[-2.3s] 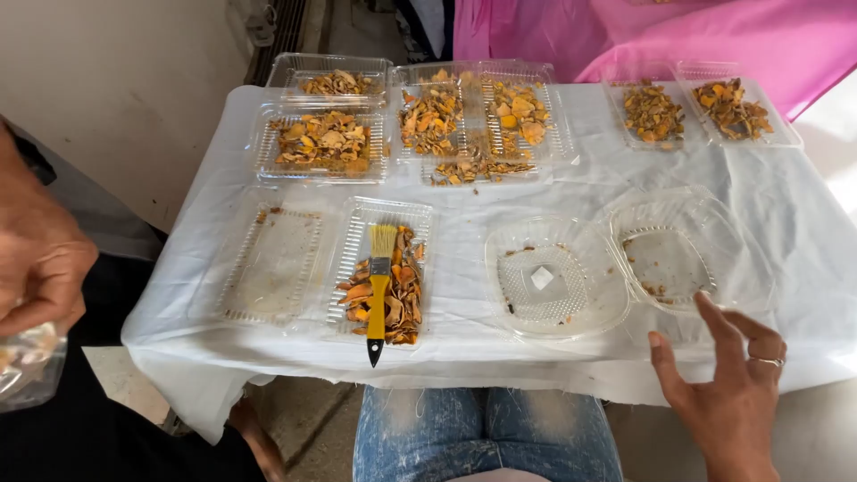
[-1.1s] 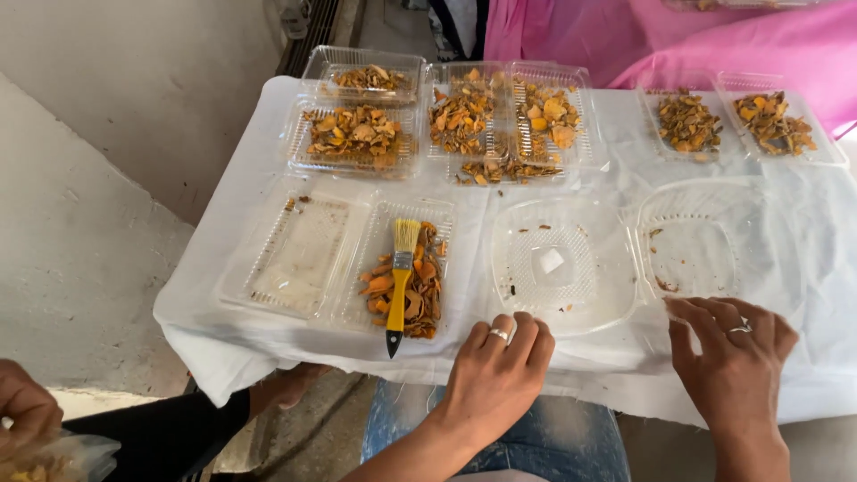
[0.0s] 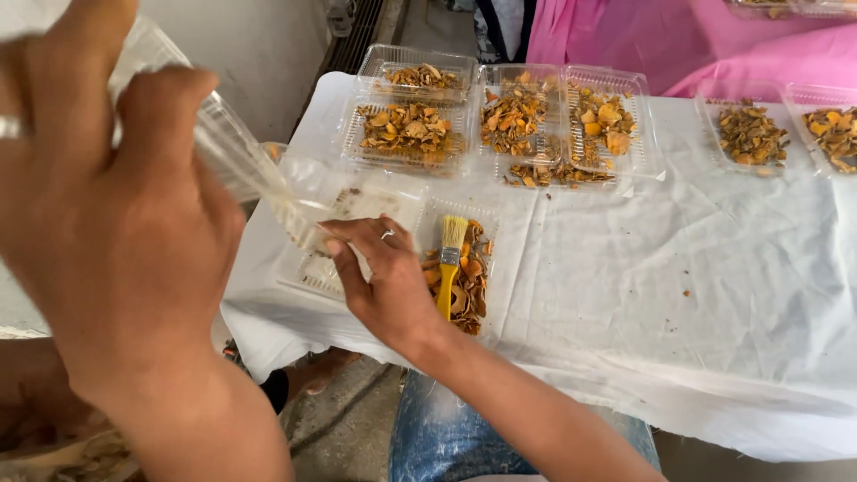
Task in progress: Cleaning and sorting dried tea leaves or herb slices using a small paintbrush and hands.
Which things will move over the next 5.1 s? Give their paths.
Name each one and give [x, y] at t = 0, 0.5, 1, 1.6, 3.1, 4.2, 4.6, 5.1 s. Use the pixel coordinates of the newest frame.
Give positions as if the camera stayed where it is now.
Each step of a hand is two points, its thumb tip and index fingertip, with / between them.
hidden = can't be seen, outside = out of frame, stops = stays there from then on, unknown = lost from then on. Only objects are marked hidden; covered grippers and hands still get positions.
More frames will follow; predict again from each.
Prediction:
yellow paintbrush: [449, 268] [449, 268] [449, 268] [449, 268] [449, 268] [449, 268] [535, 256] [534, 247]
rounded clear clamshell container: [221, 141] [355, 68] [402, 103] [764, 255] [791, 265] stops
rectangular clear clamshell container of dried slices: [408, 254] [408, 254] [408, 254] [401, 248] [519, 256] [514, 248] stops
left hand: [119, 92]/[188, 97] [471, 40]/[462, 79] unknown
right hand: [335, 251]/[323, 227] [370, 222]/[373, 221] [450, 193]/[446, 171] [849, 303]/[828, 285] [718, 364]/[727, 323] [592, 345]/[586, 332] [577, 263]/[574, 261] [557, 274]/[556, 272]

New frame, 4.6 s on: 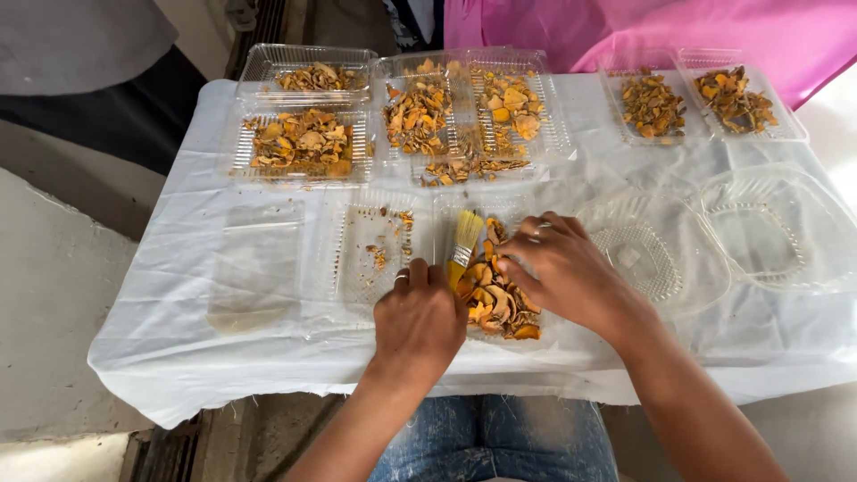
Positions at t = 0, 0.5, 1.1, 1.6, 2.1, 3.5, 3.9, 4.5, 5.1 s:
yellow paintbrush: [459, 264] [451, 262] [462, 311] [448, 312] [411, 309] [394, 334] [375, 344] [445, 344] [457, 340]
small yellow-orange dried slice: hidden hidden [494, 257] [516, 259] [624, 243] [617, 273] stops
left hand: [450, 298]/[436, 292] [443, 286]/[434, 291] [465, 333]/[458, 308] [453, 345]/[433, 327] [417, 336]/[397, 313] [383, 366]/[377, 342] [361, 376]/[358, 352] [436, 372]/[430, 347] [455, 370]/[446, 344]
right hand: [503, 264]/[502, 261] [487, 277]/[486, 275] [504, 271]/[505, 268] [529, 277]/[524, 256] [631, 270]/[629, 257] [640, 281]/[628, 262] [466, 306]/[455, 298] [509, 295]/[503, 279] [517, 288]/[517, 273]

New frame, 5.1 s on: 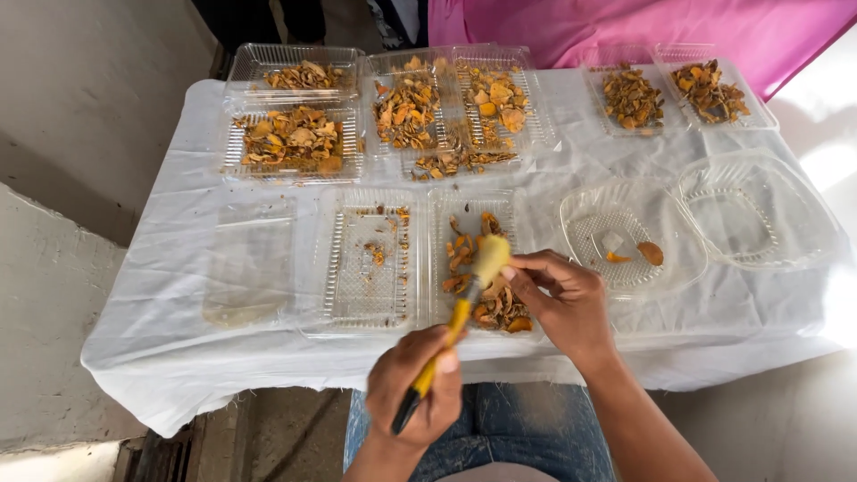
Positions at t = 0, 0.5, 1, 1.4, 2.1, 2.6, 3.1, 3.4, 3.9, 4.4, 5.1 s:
yellow paintbrush: [455, 325] [394, 340] [393, 344] [413, 343] [400, 331] [401, 328] [442, 345] [430, 336] [408, 339] [407, 343] [423, 342]
pointed orange-brown dried slice: [501, 277] [605, 233] stops
narrow yellow dried slice: hidden hidden [461, 277] [478, 261] [613, 277] stops
oblong yellow dried slice: hidden hidden hidden hidden [471, 282] [483, 275] [496, 267] [529, 254] [596, 261] stops
pale orange dried slice: hidden hidden hidden hidden hidden hidden hidden hidden hidden [479, 267] [569, 232]
left hand: [454, 355]/[444, 331] [399, 352]/[381, 344] [395, 363]/[383, 352] [424, 364]/[417, 342] [405, 347]/[395, 328] [405, 343]/[395, 324] [451, 370]/[443, 352] [436, 350]/[434, 335] [413, 357]/[402, 334] [413, 360]/[405, 338] [430, 364]/[425, 344]
right hand: [511, 276]/[510, 262] [578, 258]/[577, 242] [475, 285]/[469, 276] [487, 282]/[484, 265] [500, 275]/[495, 269] [464, 289]/[458, 286] [503, 275]/[497, 274] [551, 262]/[545, 260] [509, 285]/[490, 268] [497, 279]/[490, 276] [581, 255]/[577, 250]

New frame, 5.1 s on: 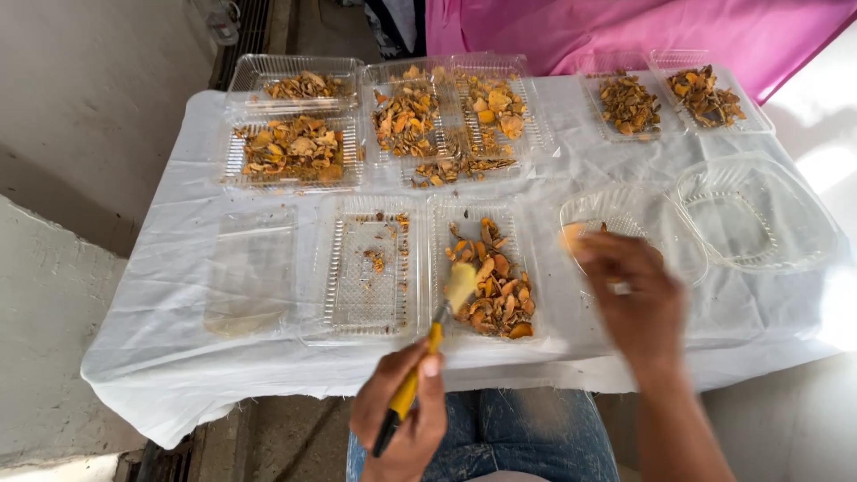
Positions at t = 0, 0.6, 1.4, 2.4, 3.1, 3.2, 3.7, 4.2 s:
yellow paintbrush: [430, 348] [398, 347] [432, 350] [401, 347] [444, 355] [460, 342] [396, 343] [420, 347]
pale orange dried slice: [573, 238] [627, 250] stops
long tan dried slice: hidden hidden [495, 269] [590, 247] stops
left hand: [437, 369]/[432, 350] [403, 361]/[393, 341] [442, 379]/[433, 351] [410, 357]/[396, 343] [455, 367]/[447, 352] [463, 359]/[455, 344] [400, 355]/[391, 333] [428, 363]/[420, 345]
right hand: [585, 261]/[581, 256] [496, 278]/[490, 274] [506, 292]/[499, 279] [488, 317]/[476, 307] [513, 278]/[512, 268] [521, 281]/[520, 269] [529, 277]/[519, 261] [487, 293]/[475, 268]

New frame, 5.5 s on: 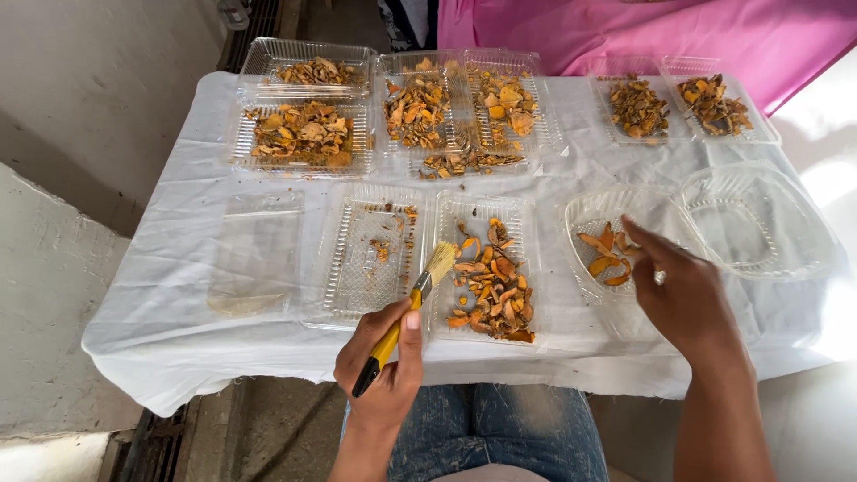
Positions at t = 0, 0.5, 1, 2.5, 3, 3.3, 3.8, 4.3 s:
yellow paintbrush: [408, 312] [413, 317] [464, 343] [479, 333] [412, 324] [395, 329] [418, 330] [453, 328]
orange dried slice: hidden hidden hidden [521, 271] [597, 261] hidden hidden hidden
left hand: [416, 321]/[409, 303] [420, 330]/[413, 311] [459, 364]/[460, 350] [481, 356]/[476, 344] [419, 337]/[408, 318] [400, 343]/[389, 325] [420, 345]/[412, 321] [460, 343]/[450, 322]
right hand: [640, 256]/[624, 218] [518, 289]/[516, 286] [519, 285]/[519, 278] [523, 287]/[523, 278] [595, 268]/[601, 266] [495, 293]/[505, 295] [503, 280]/[501, 271] [503, 278]/[497, 259]

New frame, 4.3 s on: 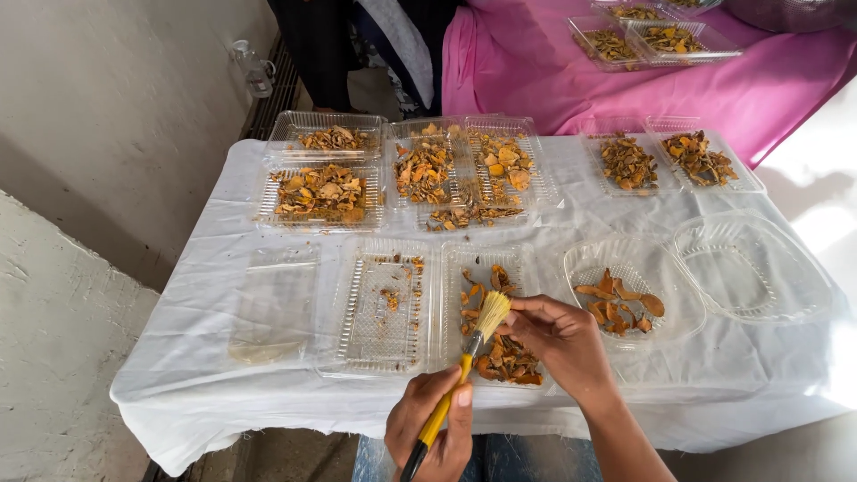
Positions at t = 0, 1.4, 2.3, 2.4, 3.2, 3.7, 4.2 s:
yellow paintbrush: [459, 375] [423, 372] [456, 369] [475, 371] [441, 372] [411, 365] [409, 390]
flat orange dried slice: hidden [509, 308] [515, 305] [515, 305] [513, 327] [717, 278] hidden
left hand: [466, 389]/[457, 369] [430, 382]/[422, 363] [470, 379]/[467, 367] [476, 384]/[473, 371] [450, 377]/[452, 368] [418, 376]/[413, 360] [408, 396]/[407, 384]
right hand: [507, 325]/[501, 307] [523, 318]/[510, 306] [532, 313]/[526, 303] [530, 315]/[522, 301] [524, 342]/[539, 311] [706, 296]/[713, 281] [506, 329]/[502, 319]

